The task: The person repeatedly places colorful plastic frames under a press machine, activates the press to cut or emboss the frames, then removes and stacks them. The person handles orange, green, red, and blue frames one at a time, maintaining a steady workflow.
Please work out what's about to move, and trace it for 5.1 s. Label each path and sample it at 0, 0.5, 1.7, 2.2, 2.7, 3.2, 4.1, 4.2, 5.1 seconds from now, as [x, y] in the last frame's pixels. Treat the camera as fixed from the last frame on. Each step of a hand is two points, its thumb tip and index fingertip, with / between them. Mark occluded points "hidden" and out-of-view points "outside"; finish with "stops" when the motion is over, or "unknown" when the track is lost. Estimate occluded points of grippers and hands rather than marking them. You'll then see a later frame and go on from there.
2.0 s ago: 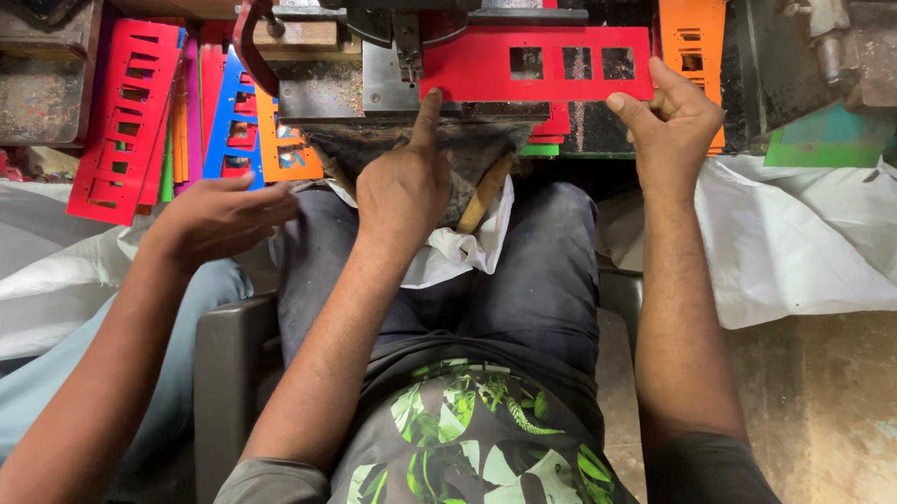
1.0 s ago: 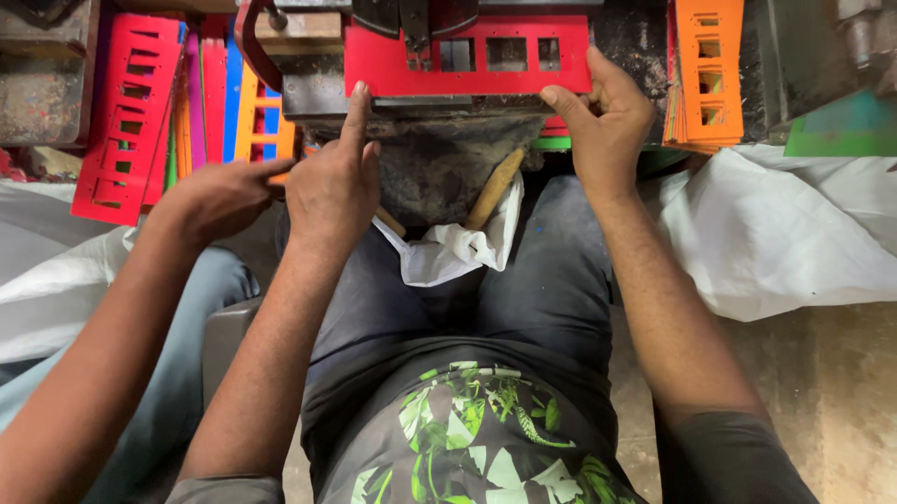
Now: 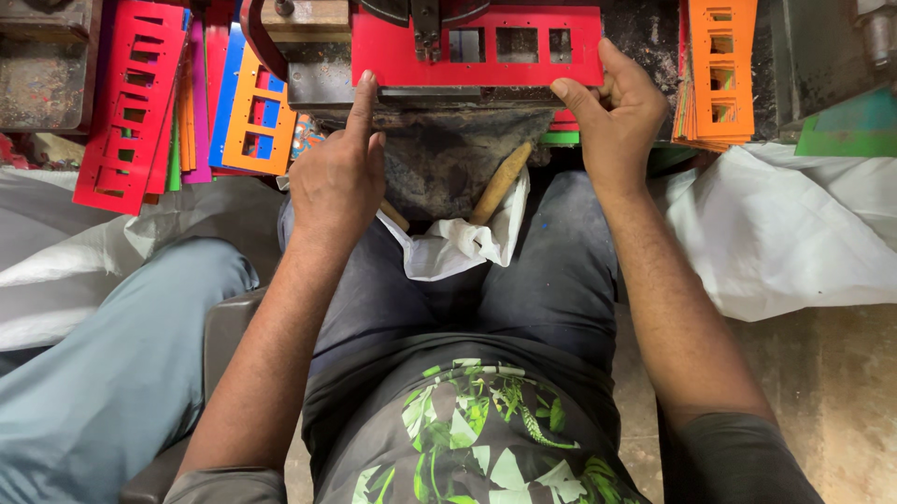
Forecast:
red plastic frame with square cutouts: [476, 46] [476, 47] [477, 43] [490, 23] outside outside [499, 8] [533, 43] outside
left hand: [380, 144]/[360, 73] [381, 144]/[361, 72] [379, 142]/[360, 74] [355, 113]/[340, 71] [353, 89]/[338, 69] [334, 63]/[329, 89] [347, 77]/[346, 101] [351, 118]/[352, 141] [476, 264]/[477, 259]
right hand: [560, 82]/[596, 38] [562, 81]/[596, 36] [560, 82]/[594, 37] [590, 57]/[599, 40] [610, 39]/[604, 47] [615, 24]/[605, 36] [597, 34]/[593, 27] [611, 82]/[605, 65] [747, 122]/[785, 108]

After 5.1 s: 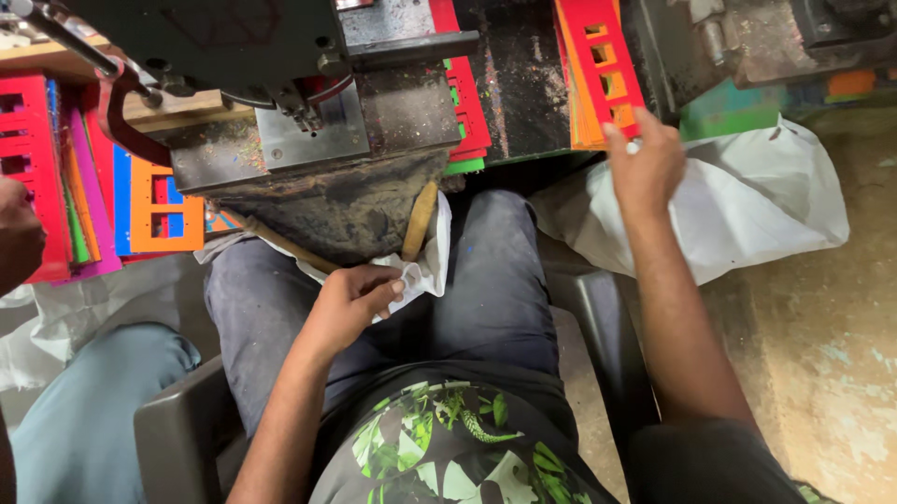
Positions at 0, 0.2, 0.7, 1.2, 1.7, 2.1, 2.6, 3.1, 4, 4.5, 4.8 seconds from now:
red plastic frame with square cutouts: [603, 59] [583, 78] stops
red plastic frame with square cutouts: [464, 81] [464, 81] [459, 82] [639, 160] [471, 127] [445, 109] [443, 95] [441, 95] [439, 96] [355, 106] [350, 104]
left hand: [401, 288]/[404, 282] [411, 287]/[414, 280] [433, 281]/[433, 272] [442, 230]/[441, 210] [377, 143]/[390, 153] [360, 128]/[387, 154] [376, 185]/[348, 129] [371, 189]/[343, 132] [369, 188]/[345, 131] [282, 197]/[256, 145] [285, 202]/[253, 145]
right hand: [607, 123]/[634, 108] [496, 130]/[509, 143] [483, 121]/[490, 133] [774, 136]/[759, 155] [591, 148]/[617, 67] [545, 122]/[551, 87] [536, 111]/[557, 64] [530, 110]/[553, 64] [530, 110]/[553, 64] [457, 124]/[476, 83] [452, 120]/[469, 75]

